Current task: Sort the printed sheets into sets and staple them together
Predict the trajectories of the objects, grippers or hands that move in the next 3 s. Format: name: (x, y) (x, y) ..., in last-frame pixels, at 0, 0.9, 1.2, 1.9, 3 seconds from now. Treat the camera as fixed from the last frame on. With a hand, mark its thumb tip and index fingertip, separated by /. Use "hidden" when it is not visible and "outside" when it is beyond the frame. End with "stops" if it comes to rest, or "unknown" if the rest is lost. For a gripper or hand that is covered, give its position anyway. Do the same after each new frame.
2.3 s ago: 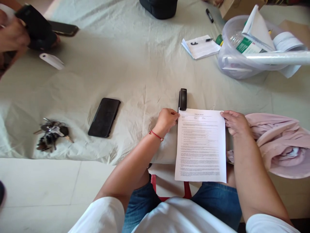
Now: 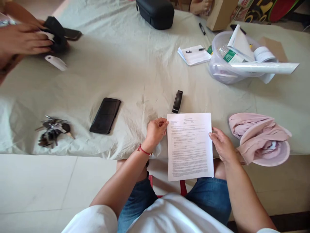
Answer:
black smartphone: (105, 116) (105, 116) (106, 115) (139, 117) (137, 117)
left hand: (168, 122)/(169, 124) (122, 114)/(105, 104) (120, 118)/(102, 109) (146, 117)/(134, 108) (161, 140)/(161, 147)

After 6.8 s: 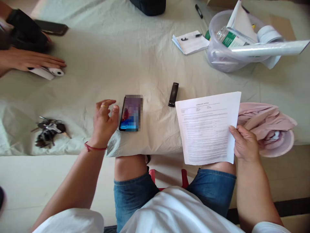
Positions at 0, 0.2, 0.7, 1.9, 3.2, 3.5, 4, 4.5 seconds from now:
stack of printed sheets: (208, 130) (205, 136) (196, 142) (196, 141) (196, 142) (196, 141) (202, 139) (196, 140)
left hand: (116, 107)/(115, 101) (116, 112)/(116, 107) (122, 118)/(124, 114) (123, 119)/(126, 116) (124, 119)/(126, 117) (121, 119)/(123, 115) (155, 132)/(161, 133) (174, 118)/(181, 122)
right hand: (227, 126)/(227, 128) (223, 127)/(223, 129) (211, 132)/(210, 134) (210, 132)/(210, 133) (210, 132)/(210, 133) (210, 132)/(210, 133) (220, 131)/(220, 130) (214, 132)/(215, 133)

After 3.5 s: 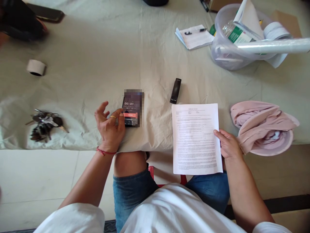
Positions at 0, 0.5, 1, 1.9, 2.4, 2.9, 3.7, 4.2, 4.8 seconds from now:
stack of printed sheets: (197, 139) (203, 137) (197, 138) (230, 86) (203, 127) (196, 136) (195, 127) (195, 127) (194, 129)
left hand: (121, 114)/(123, 110) (157, 128)/(162, 130) (177, 114)/(183, 118) (194, 102)/(199, 108) (174, 104)/(177, 110) (173, 109)/(172, 118) (176, 108)/(172, 117) (175, 106)/(175, 111) (173, 106)/(175, 114)
right hand: (212, 130)/(211, 131) (222, 129)/(222, 128) (216, 130)/(216, 131) unknown

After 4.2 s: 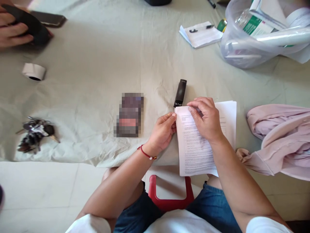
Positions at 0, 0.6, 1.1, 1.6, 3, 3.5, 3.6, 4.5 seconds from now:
stack of printed sheets: (206, 138) (205, 141) (207, 140) (207, 139) (206, 141) (204, 141) (204, 142) (204, 144)
left hand: (181, 112)/(181, 118) (178, 112)/(181, 121) (181, 112)/(184, 119) (182, 112)/(181, 122) (182, 112)/(177, 124) (178, 110)/(175, 122) (178, 110)/(175, 121) (179, 111)/(173, 124)
right hand: (190, 107)/(186, 107) (187, 108)/(185, 109) (189, 107)/(185, 110) (188, 107)/(183, 109) (183, 112)/(175, 106) (183, 111)/(177, 101) (183, 112)/(177, 101) (189, 108)/(182, 105)

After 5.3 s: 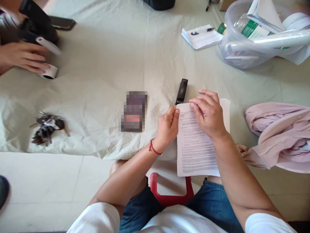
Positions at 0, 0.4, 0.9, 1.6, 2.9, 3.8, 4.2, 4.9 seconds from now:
stack of printed sheets: (203, 138) (204, 138) (203, 137) (202, 140) (194, 139) (198, 148) stops
left hand: (181, 107)/(175, 119) (182, 107)/(176, 119) (186, 111)/(183, 121) (183, 111)/(180, 123) (173, 114)/(174, 122) (174, 117)/(172, 123) (171, 116)/(169, 122) (172, 118)/(167, 120)
right hand: (192, 103)/(186, 103) (192, 103)/(186, 104) (200, 98)/(194, 102) (207, 100)/(204, 102) (214, 106)/(210, 107) (208, 107)/(211, 109) (209, 106)/(212, 109) (211, 107)/(212, 109)

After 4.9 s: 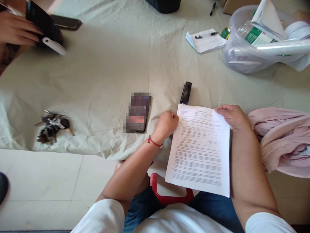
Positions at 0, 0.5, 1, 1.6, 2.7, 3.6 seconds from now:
stack of printed sheets: (200, 148) (196, 144) (197, 144) (198, 143) (203, 135) (202, 119)
left hand: (175, 120)/(171, 123) (176, 118)/(172, 121) (175, 116)/(175, 120) (175, 116)/(176, 121) (184, 112)/(184, 120) (181, 105)/(184, 114)
right hand: (213, 110)/(215, 112) (219, 103)/(215, 100) (193, 109)/(180, 98) (190, 108)/(181, 101) (250, 121)/(250, 116) (220, 110)/(222, 110)

